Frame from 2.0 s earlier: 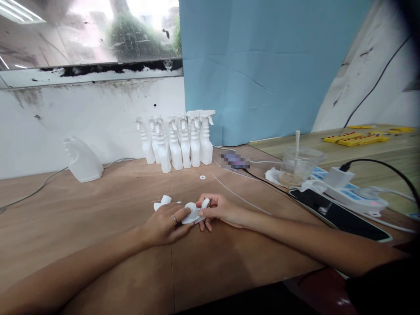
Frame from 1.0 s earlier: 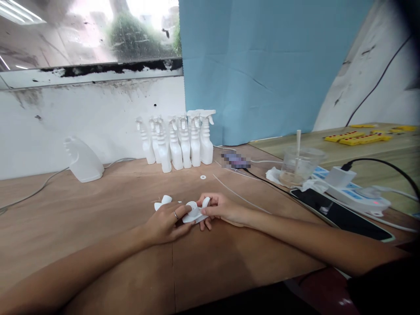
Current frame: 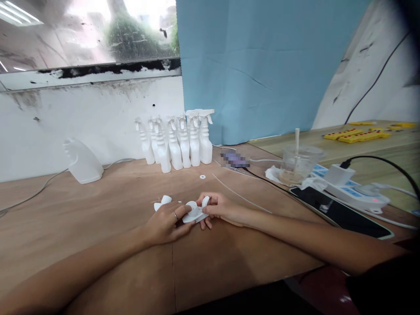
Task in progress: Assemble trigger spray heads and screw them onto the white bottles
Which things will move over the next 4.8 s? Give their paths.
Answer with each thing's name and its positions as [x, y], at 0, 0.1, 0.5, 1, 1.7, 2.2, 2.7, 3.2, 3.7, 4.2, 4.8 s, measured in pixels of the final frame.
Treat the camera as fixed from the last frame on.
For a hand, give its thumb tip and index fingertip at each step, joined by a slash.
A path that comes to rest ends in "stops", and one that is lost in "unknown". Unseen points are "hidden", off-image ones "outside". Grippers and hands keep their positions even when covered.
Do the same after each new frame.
white trigger spray head: [196, 214] [196, 213] [196, 214] [197, 214] [197, 210] [199, 220] [200, 217] [201, 213] [203, 215] [207, 221] [209, 226]
thin translucent dip tube: [240, 196] [240, 196] [240, 196] [240, 196] [240, 196] [241, 197] [242, 198] [225, 200] [222, 167] [224, 165] [206, 172]
left hand: [191, 222]/[190, 215] [191, 222]/[190, 215] [192, 222]/[192, 215] [192, 222]/[193, 214] [190, 219]/[189, 215] [182, 213]/[193, 210] unknown
right hand: [199, 211]/[199, 207] [199, 211]/[199, 206] [198, 211]/[200, 206] [199, 211]/[200, 206] [207, 208]/[198, 205] [215, 182]/[215, 185] [228, 188]/[221, 185] [215, 186]/[209, 185] [219, 175]/[216, 180] [219, 184]/[217, 189] [205, 212]/[211, 218]

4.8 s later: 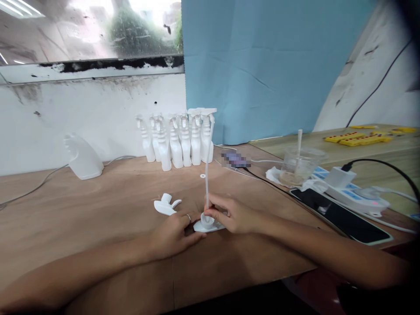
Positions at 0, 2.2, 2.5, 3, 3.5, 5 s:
white trigger spray head: [208, 225] [258, 148] [257, 143] [258, 145] [258, 144] [244, 151]
thin translucent dip tube: [207, 171] [205, 164] [203, 165] [205, 164] [206, 163] [198, 165]
white plastic bottle: [85, 160] hidden [118, 166] [126, 170] [125, 171] [132, 172]
right hand: [205, 211]/[210, 217] [240, 155]/[247, 152] [247, 147]/[246, 151] [248, 147]/[250, 151] [247, 148]/[250, 151] [234, 157]/[237, 160]

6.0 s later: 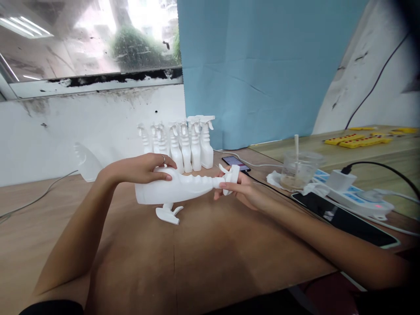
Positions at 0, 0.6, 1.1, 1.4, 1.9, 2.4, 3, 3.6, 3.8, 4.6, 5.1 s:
white trigger spray head: [230, 178] [231, 176] [230, 178] [232, 177] [230, 177] [230, 179] [230, 181] [229, 181] [230, 181] [232, 181] [243, 172]
white plastic bottle: [172, 187] [172, 187] [172, 187] [172, 187] [173, 187] [173, 187] [174, 189] [174, 192] [174, 191] [176, 191] [184, 196]
left hand: [172, 177]/[176, 170] [173, 176]/[177, 169] [173, 178]/[178, 170] [174, 177]/[178, 169] [173, 177]/[178, 170] [174, 178]/[179, 170] [174, 179]/[179, 171] [174, 180]/[179, 173] [174, 180]/[179, 173] [175, 179]/[180, 173] [181, 180]/[188, 177]
right hand: [221, 185]/[222, 177] [220, 188]/[223, 174] [219, 188]/[224, 175] [219, 187]/[222, 173] [218, 185]/[223, 175] [217, 185]/[222, 176] [218, 184]/[223, 176] [218, 187]/[224, 177] [218, 185]/[224, 176] [219, 185]/[225, 175] [230, 191]/[219, 165]

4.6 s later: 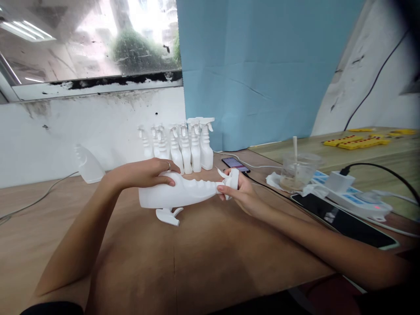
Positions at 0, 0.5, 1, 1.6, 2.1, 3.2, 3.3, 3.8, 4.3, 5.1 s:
white trigger spray head: [231, 182] [241, 173] [243, 171] [240, 173] [44, 98] [153, 134] stops
white plastic bottle: [176, 192] [184, 197] [188, 204] [185, 214] [113, 129] [157, 162] stops
white trigger spray head: [168, 216] [168, 216] [168, 216] [168, 216] [168, 216] [168, 216] [168, 216] [168, 216] [201, 202] [200, 194]
left hand: [175, 181]/[180, 174] [181, 182]/[188, 178] [186, 194]/[197, 187] [182, 202]/[196, 194] [121, 139]/[116, 135] [163, 164]/[152, 160] [164, 164]/[153, 161] [160, 205]/[167, 199] [201, 205]/[205, 192] [207, 199]/[198, 187]
right hand: [219, 187]/[224, 176] [229, 192]/[219, 167] [227, 185]/[220, 171] [228, 189]/[218, 166] [208, 210]/[201, 195] [203, 199]/[201, 186] [203, 199]/[201, 186] [205, 200]/[200, 191] [207, 194]/[201, 186] [208, 199]/[198, 192]

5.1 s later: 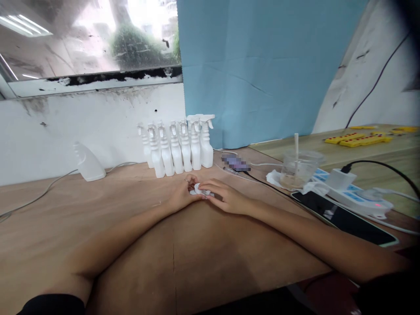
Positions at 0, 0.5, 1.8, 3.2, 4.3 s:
white trigger spray head: [199, 192] [204, 193] [206, 195] [214, 205] [214, 206]
thin translucent dip tube: [236, 176] [236, 176] [236, 178] [233, 161] [210, 168]
left hand: [207, 197]/[198, 185] [205, 199]/[203, 192] [206, 202]/[201, 191] [213, 212]/[208, 202] [206, 203]/[202, 190]
right hand: [208, 197]/[198, 189] [205, 200]/[202, 191] [240, 184]/[237, 182] [223, 173]/[221, 178] [207, 192]/[212, 197]

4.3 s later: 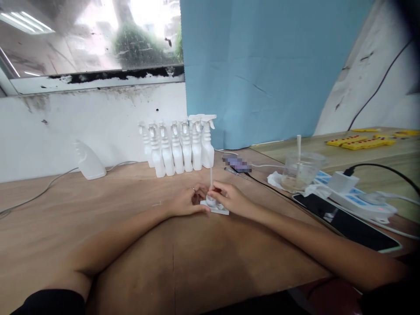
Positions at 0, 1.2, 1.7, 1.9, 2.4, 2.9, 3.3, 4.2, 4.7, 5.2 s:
white trigger spray head: [215, 206] [221, 235] [208, 204] [208, 203] [219, 179] [218, 183] [217, 184] [228, 171] [231, 173] [231, 175]
thin translucent dip tube: [211, 168] [182, 201] [199, 176] [194, 175] [209, 168] [197, 172] [197, 173] hidden hidden hidden
white plastic bottle: [91, 162] [91, 162] [82, 159] [57, 141] [96, 148] [99, 147] [98, 147] [180, 159] [180, 162] [182, 163]
right hand: [208, 192]/[213, 197] [223, 247]/[199, 221] [210, 215]/[200, 196] [212, 210]/[203, 184] [220, 184]/[222, 169] [219, 187]/[215, 173] [219, 188]/[215, 174] [228, 170]/[227, 160] [221, 180]/[228, 162] [223, 175]/[229, 166]

